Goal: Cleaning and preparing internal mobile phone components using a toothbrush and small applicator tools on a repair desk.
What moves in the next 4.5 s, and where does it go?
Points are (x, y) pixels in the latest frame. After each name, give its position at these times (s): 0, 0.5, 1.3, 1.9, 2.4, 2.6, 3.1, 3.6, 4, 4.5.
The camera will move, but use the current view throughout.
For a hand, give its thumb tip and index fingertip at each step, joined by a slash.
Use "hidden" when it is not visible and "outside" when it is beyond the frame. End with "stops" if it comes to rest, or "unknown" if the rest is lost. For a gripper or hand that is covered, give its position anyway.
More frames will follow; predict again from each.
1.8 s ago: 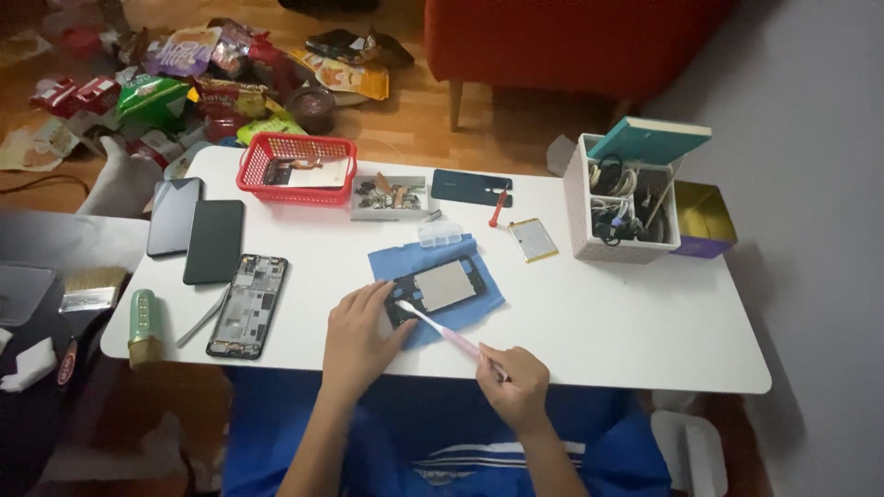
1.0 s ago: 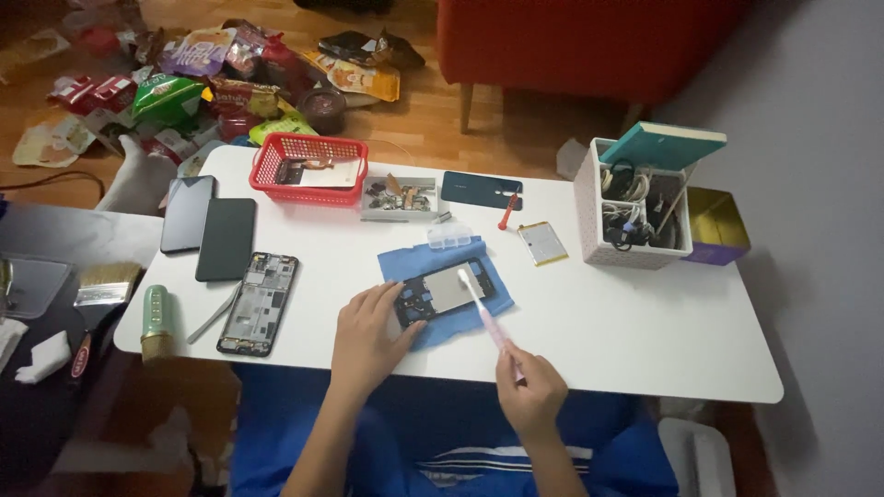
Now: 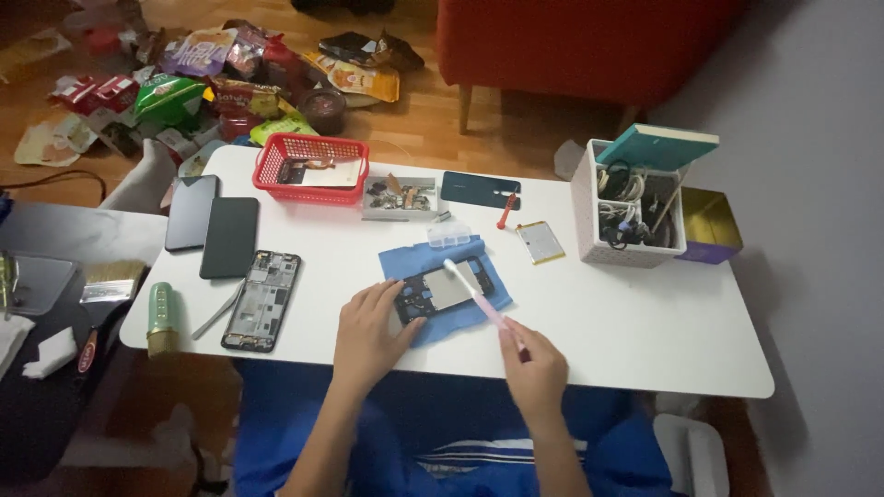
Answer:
pink and white toothbrush: (489, 309) (500, 313) (525, 309) (536, 312) (532, 306) (539, 309) (542, 306) (537, 310) (528, 308) (526, 313)
right hand: (501, 335)/(506, 319) (521, 327)/(524, 317) (555, 325)/(553, 312) (564, 323)/(563, 317) (557, 322)/(557, 316) (566, 321)/(566, 316) (577, 316)/(575, 313) (561, 323)/(563, 318) (546, 325)/(547, 325) (543, 333)/(545, 332)

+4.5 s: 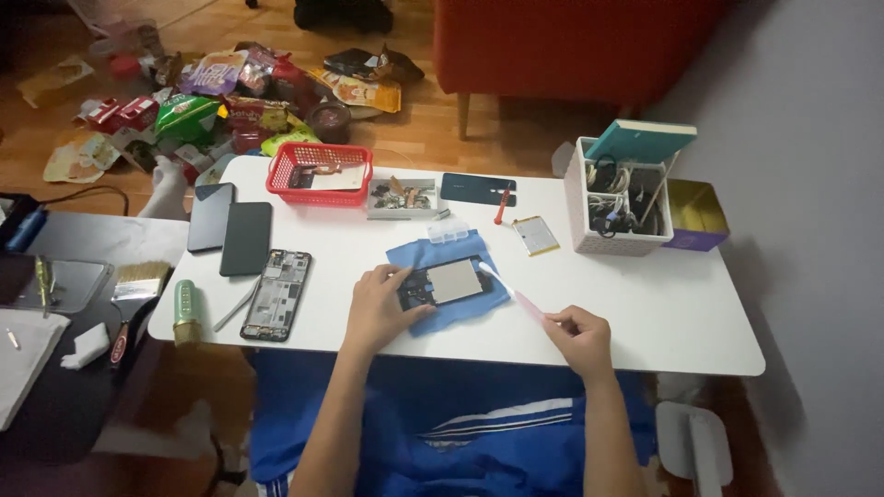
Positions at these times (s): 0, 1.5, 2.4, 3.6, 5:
pink and white toothbrush: (526, 302) (523, 299) (532, 310) (528, 306) (545, 312)
left hand: (429, 310)/(409, 269) (428, 310)/(410, 269) (430, 308)/(411, 270) (428, 309)/(410, 270) (417, 285)/(408, 280)
right hand: (542, 320)/(544, 319) (549, 321)/(544, 316) (558, 317)/(557, 323) (551, 311)/(551, 324) (582, 314)/(575, 323)

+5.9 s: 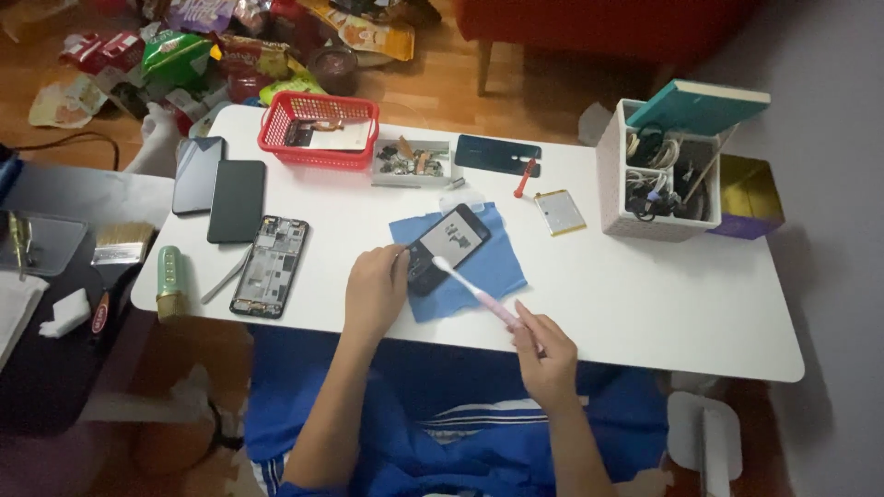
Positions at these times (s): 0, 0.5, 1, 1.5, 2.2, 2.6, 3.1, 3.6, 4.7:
pink and white toothbrush: (488, 302) (481, 282) (469, 270) (448, 294) (452, 303) (462, 305) (469, 305) (477, 300) (474, 286)
right hand: (517, 324)/(514, 305) (499, 297)/(494, 286) (492, 295)/(486, 283) (477, 304)/(468, 294) (479, 308)/(468, 300) (494, 308)/(480, 305) (501, 306)/(492, 307) (513, 300)/(504, 306) (503, 293)/(493, 289)

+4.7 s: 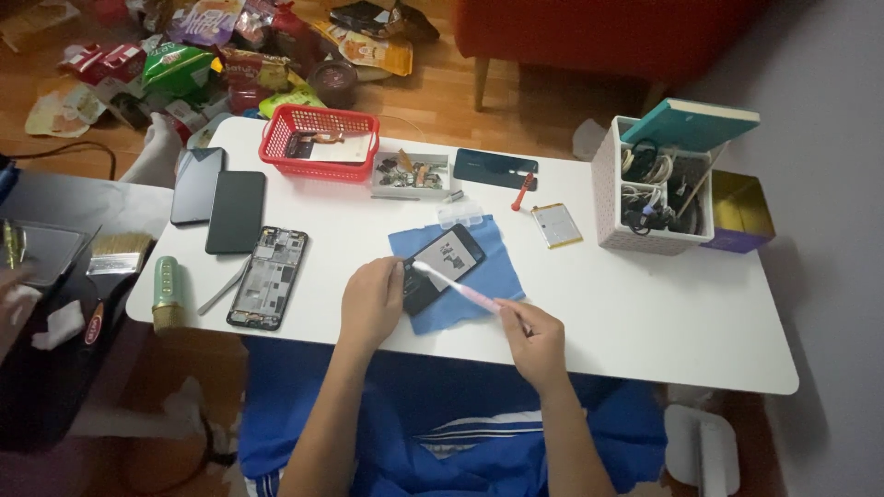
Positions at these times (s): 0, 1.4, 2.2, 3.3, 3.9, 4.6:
pink and white toothbrush: (474, 297) (495, 276) (491, 274) (497, 326) (534, 303) (530, 305)
black phone midframe with gray panel: (439, 266) (441, 266) (442, 268) (444, 268) (430, 249) (340, 198)
left hand: (398, 263)/(402, 263) (406, 266)/(408, 264) (407, 267)/(405, 265) (409, 270)/(407, 270) (379, 259)/(388, 267) (353, 221)/(347, 218)
right hand: (503, 304)/(492, 300) (513, 297)/(510, 286) (507, 301)/(508, 291) (523, 339)/(519, 336) (565, 329)/(558, 319) (565, 322)/(552, 317)

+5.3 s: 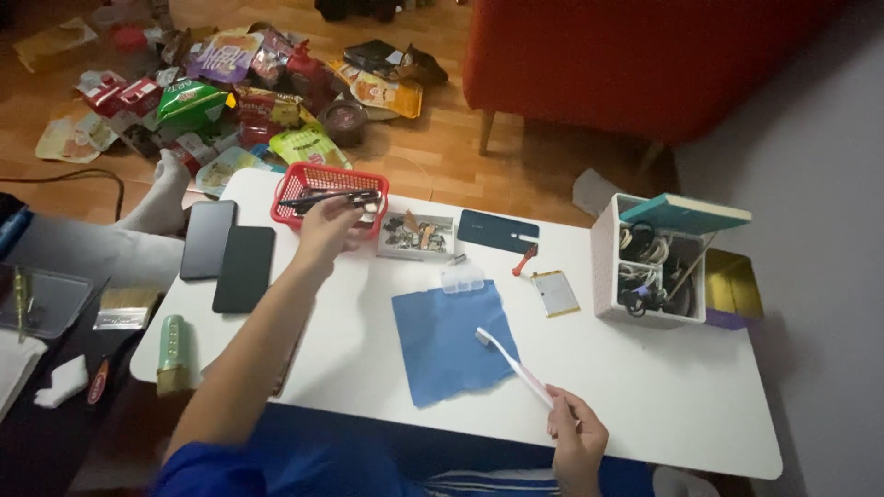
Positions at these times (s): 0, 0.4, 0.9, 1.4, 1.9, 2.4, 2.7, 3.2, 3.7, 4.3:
pink and white toothbrush: (526, 377) (526, 376) (525, 371) (521, 371) (524, 373) (560, 353) (553, 356) (555, 377) (516, 376) (543, 369)
black phone midframe with gray panel: (329, 200) (330, 181) (336, 172) (334, 194) (334, 207) stops
phone screen with beige back and flex cable: (345, 217) (345, 217) (340, 206) (334, 194) (327, 181) (452, 299) (481, 353) (455, 337) (455, 347) (460, 355)
left hand: (361, 210)/(352, 197) (339, 207)/(339, 210) (333, 202)/(335, 208) (320, 207)/(346, 196) (298, 176)/(311, 155) (464, 322)/(448, 277) (500, 397)/(485, 322) (435, 298)/(449, 303) (460, 309)/(453, 337) (479, 323)/(472, 315)
right hand: (562, 398)/(547, 390) (560, 399)/(543, 390) (558, 392)/(542, 384) (555, 395)/(542, 385) (554, 390)/(543, 385) (594, 385)/(582, 364) (586, 388)/(581, 365) (569, 392)/(561, 367) (541, 404)/(536, 380) (561, 399)/(555, 376)

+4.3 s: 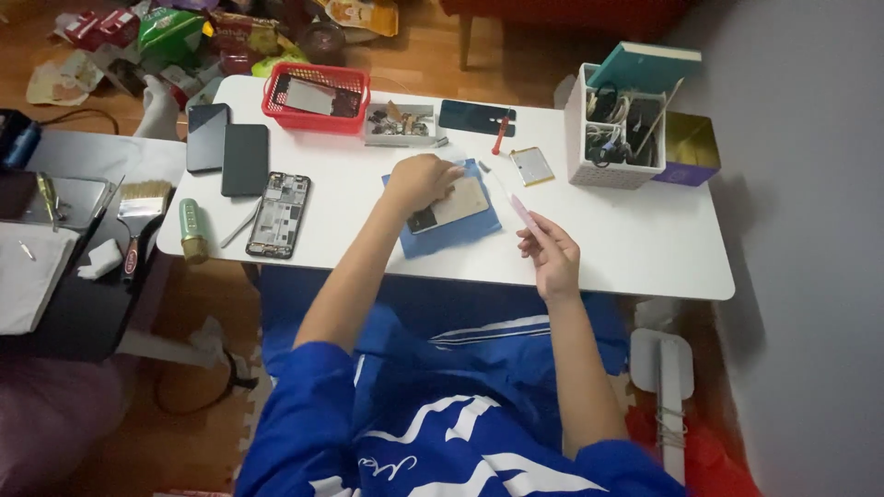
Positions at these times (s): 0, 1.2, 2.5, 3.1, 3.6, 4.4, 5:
pink and white toothbrush: (519, 208) (476, 236) (438, 245) (432, 264) (501, 247) (472, 256) (466, 256)
left hand: (460, 172)/(454, 172) (427, 226)/(416, 204) (405, 212)/(405, 205) stops
right hand: (536, 230)/(530, 215) (486, 267)/(485, 246) (452, 271)/(448, 250) (443, 295)/(436, 268) (509, 277)/(507, 254) (480, 293)/(474, 263) (477, 286)/(470, 256)

